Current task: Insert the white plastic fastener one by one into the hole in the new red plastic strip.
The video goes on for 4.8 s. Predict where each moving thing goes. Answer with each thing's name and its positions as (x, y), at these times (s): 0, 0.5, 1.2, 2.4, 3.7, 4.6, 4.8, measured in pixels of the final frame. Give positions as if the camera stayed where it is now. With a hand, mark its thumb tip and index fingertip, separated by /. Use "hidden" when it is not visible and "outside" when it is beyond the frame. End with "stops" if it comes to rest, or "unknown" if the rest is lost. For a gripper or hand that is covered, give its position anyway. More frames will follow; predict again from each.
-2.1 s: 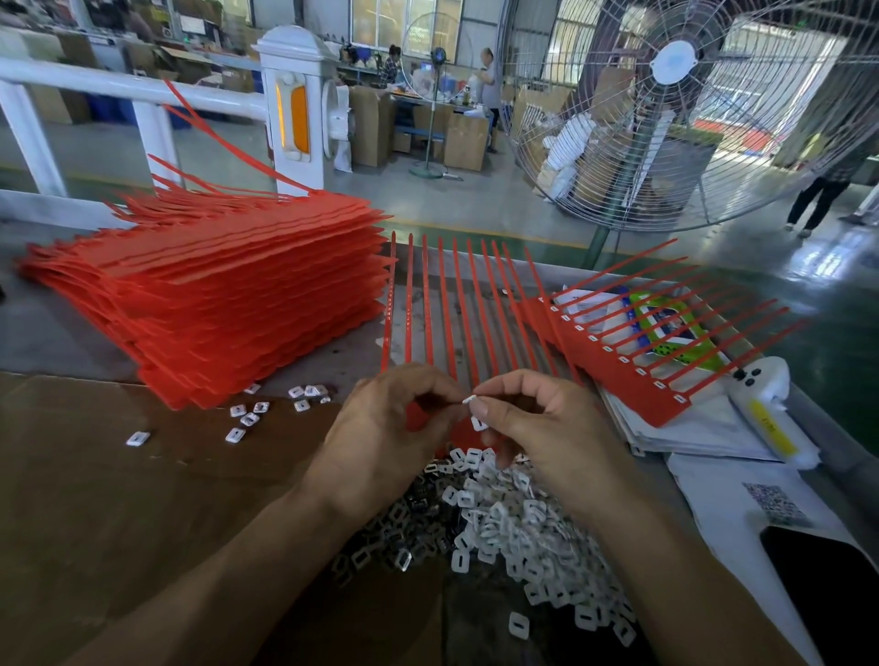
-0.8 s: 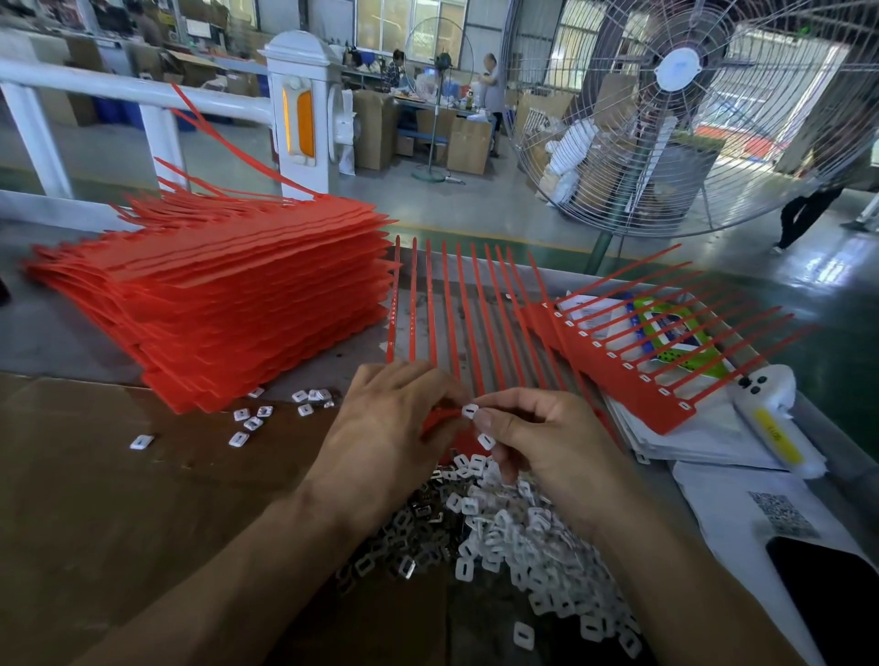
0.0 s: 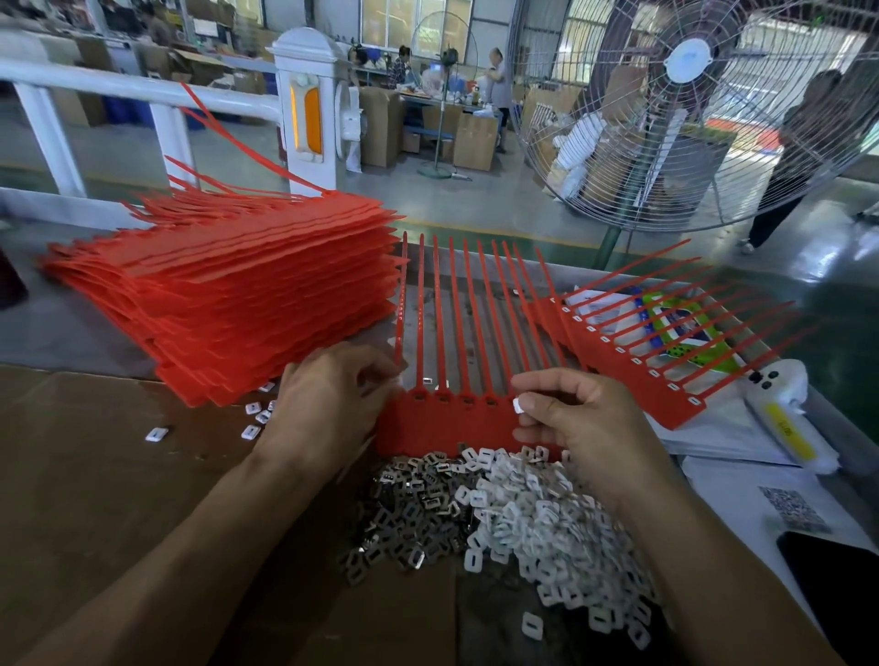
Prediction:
white plastic fastener: (436, 402) (400, 398) hidden hidden hidden hidden hidden
white plastic fastener: (518, 405) (519, 405) (517, 411) (490, 400) (407, 385) hidden hidden
left hand: (402, 380)/(403, 375) (401, 393)/(404, 381) (399, 396)/(410, 395) (490, 416)/(489, 390) (427, 385)/(427, 378) (418, 397)/(433, 387) (422, 400)/(432, 393)
right hand: (522, 399)/(513, 385) (523, 401)/(510, 389) (518, 406)/(507, 398) (490, 393)/(486, 377) (529, 383)/(513, 373) (520, 393)/(510, 372) (515, 394)/(505, 376)

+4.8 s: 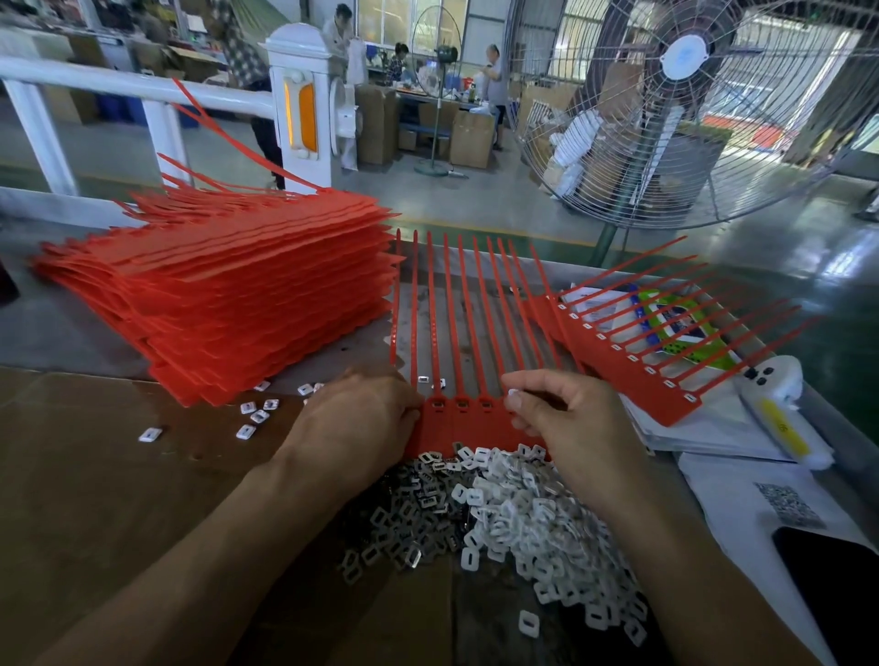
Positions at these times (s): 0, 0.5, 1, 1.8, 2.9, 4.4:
white plastic fastener: (512, 393) (507, 385) (442, 397) hidden (442, 404) (442, 404)
left hand: (418, 399)/(428, 392) (424, 411)/(431, 392) (422, 412)/(425, 385) (422, 410)/(423, 385) (423, 411)/(429, 383) (426, 408)/(450, 382)
right hand: (511, 392)/(500, 374) (508, 377)/(501, 372) (441, 394)/(434, 386) (451, 410)/(428, 392) (459, 448)/(458, 444) (465, 394)/(455, 387)

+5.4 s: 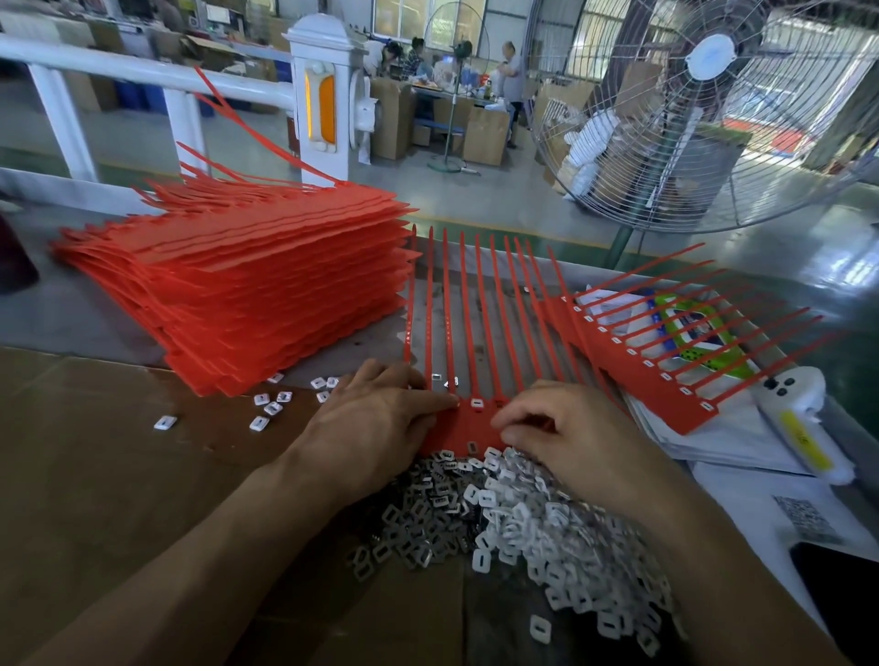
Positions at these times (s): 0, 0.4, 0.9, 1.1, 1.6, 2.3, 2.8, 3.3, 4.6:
white plastic fastener: hidden hidden hidden (457, 449) (452, 454) (506, 400) (500, 403) hidden (500, 405)
right hand: (501, 430)/(487, 423) (480, 453)/(494, 451) (477, 438)/(479, 437) (462, 453)/(453, 445) (452, 453)/(456, 453) (513, 383)/(508, 394) (502, 392)/(499, 393) (523, 406)/(492, 395) (536, 394)/(527, 386)

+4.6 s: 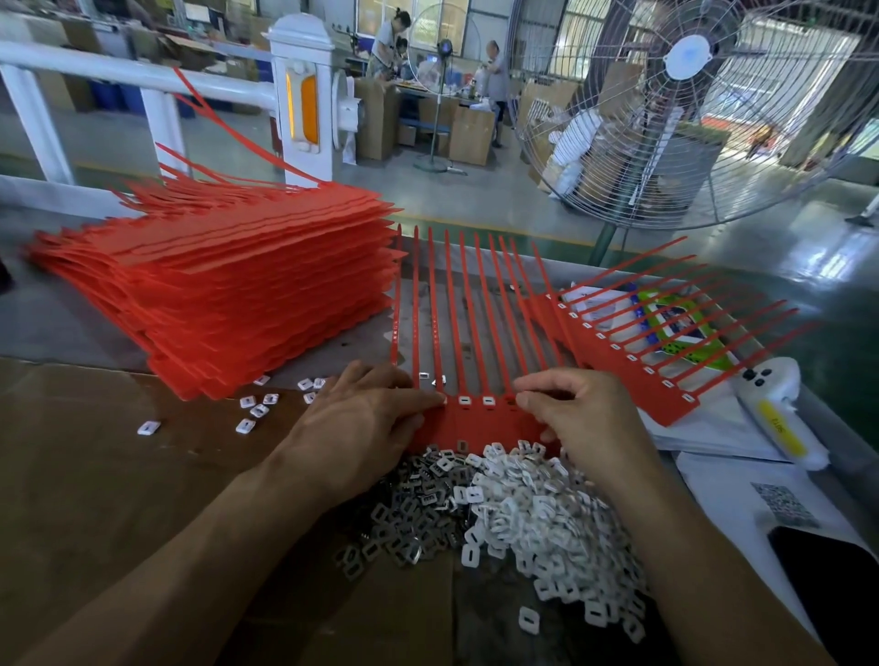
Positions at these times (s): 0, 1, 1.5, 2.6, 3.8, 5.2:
right hand: (522, 390)/(513, 383) (508, 400)/(500, 380) (508, 401)/(499, 381) (514, 390)/(507, 393) (523, 396)/(504, 392) (513, 444)/(523, 443)

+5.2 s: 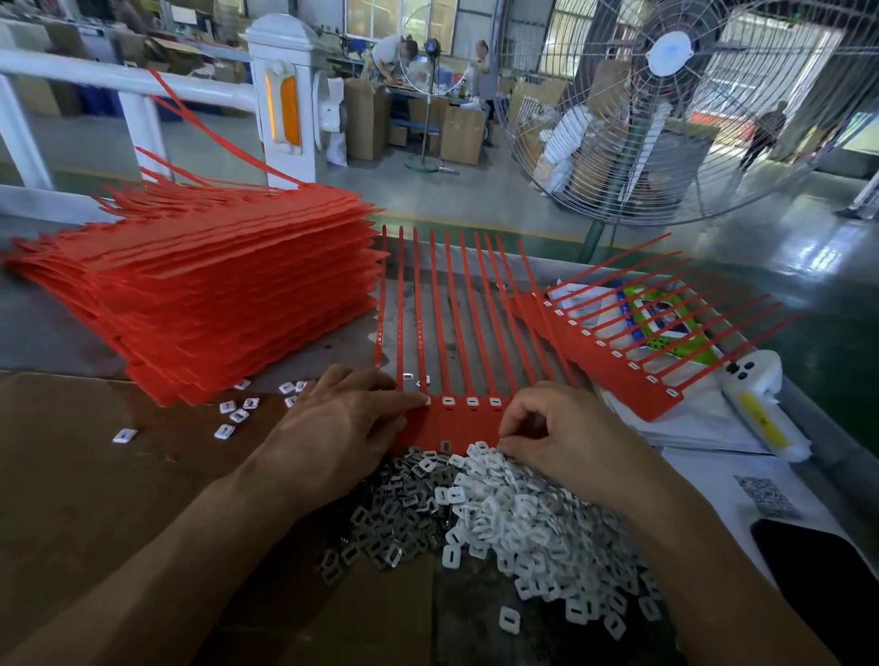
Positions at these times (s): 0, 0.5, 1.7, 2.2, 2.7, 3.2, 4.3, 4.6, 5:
white plastic fastener: hidden hidden hidden hidden hidden (523, 423) (547, 394) (540, 400) (541, 401)
right hand: (496, 443)/(505, 441) (516, 396)/(515, 390) (522, 408)/(507, 396) (547, 406)/(513, 393) (514, 441)/(524, 443) (522, 418)/(521, 415) (553, 385)/(544, 387) (546, 388)/(532, 389) (541, 394)/(532, 388)

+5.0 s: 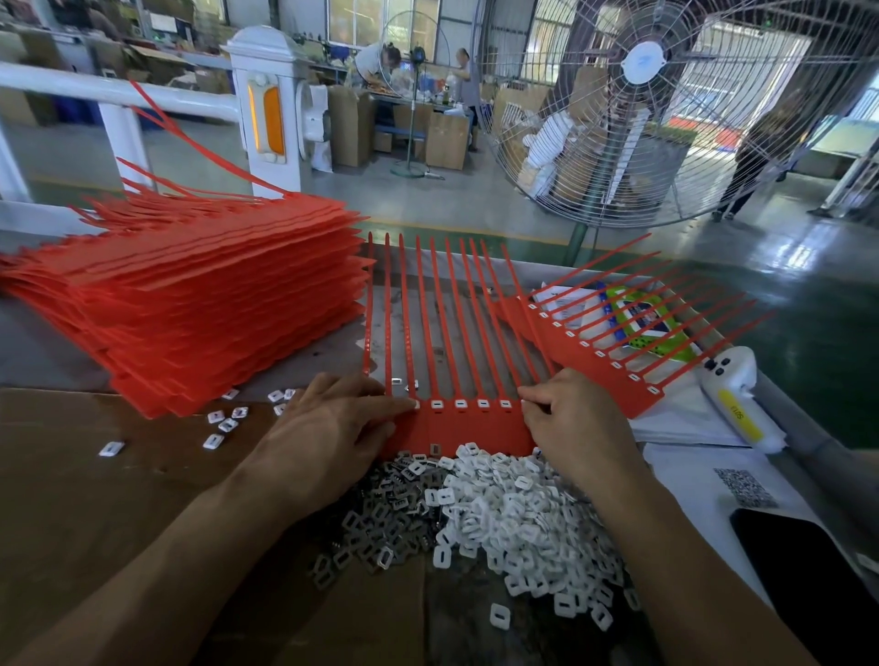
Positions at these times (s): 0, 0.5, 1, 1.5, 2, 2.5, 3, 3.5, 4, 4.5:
left hand: (394, 418)/(417, 386) (392, 418)/(417, 387) (392, 419)/(417, 387) (393, 418)/(417, 386) (392, 418)/(416, 387) (410, 407)/(420, 396) (407, 417)/(421, 392) stops
right hand: (527, 395)/(518, 390) (537, 402)/(528, 376) (547, 408)/(523, 400) (543, 410)/(520, 405) (516, 436)/(512, 434) (518, 467)/(520, 462) (517, 439)/(517, 440) (518, 393)/(521, 406) (557, 377)/(556, 369) (563, 386)/(553, 370)

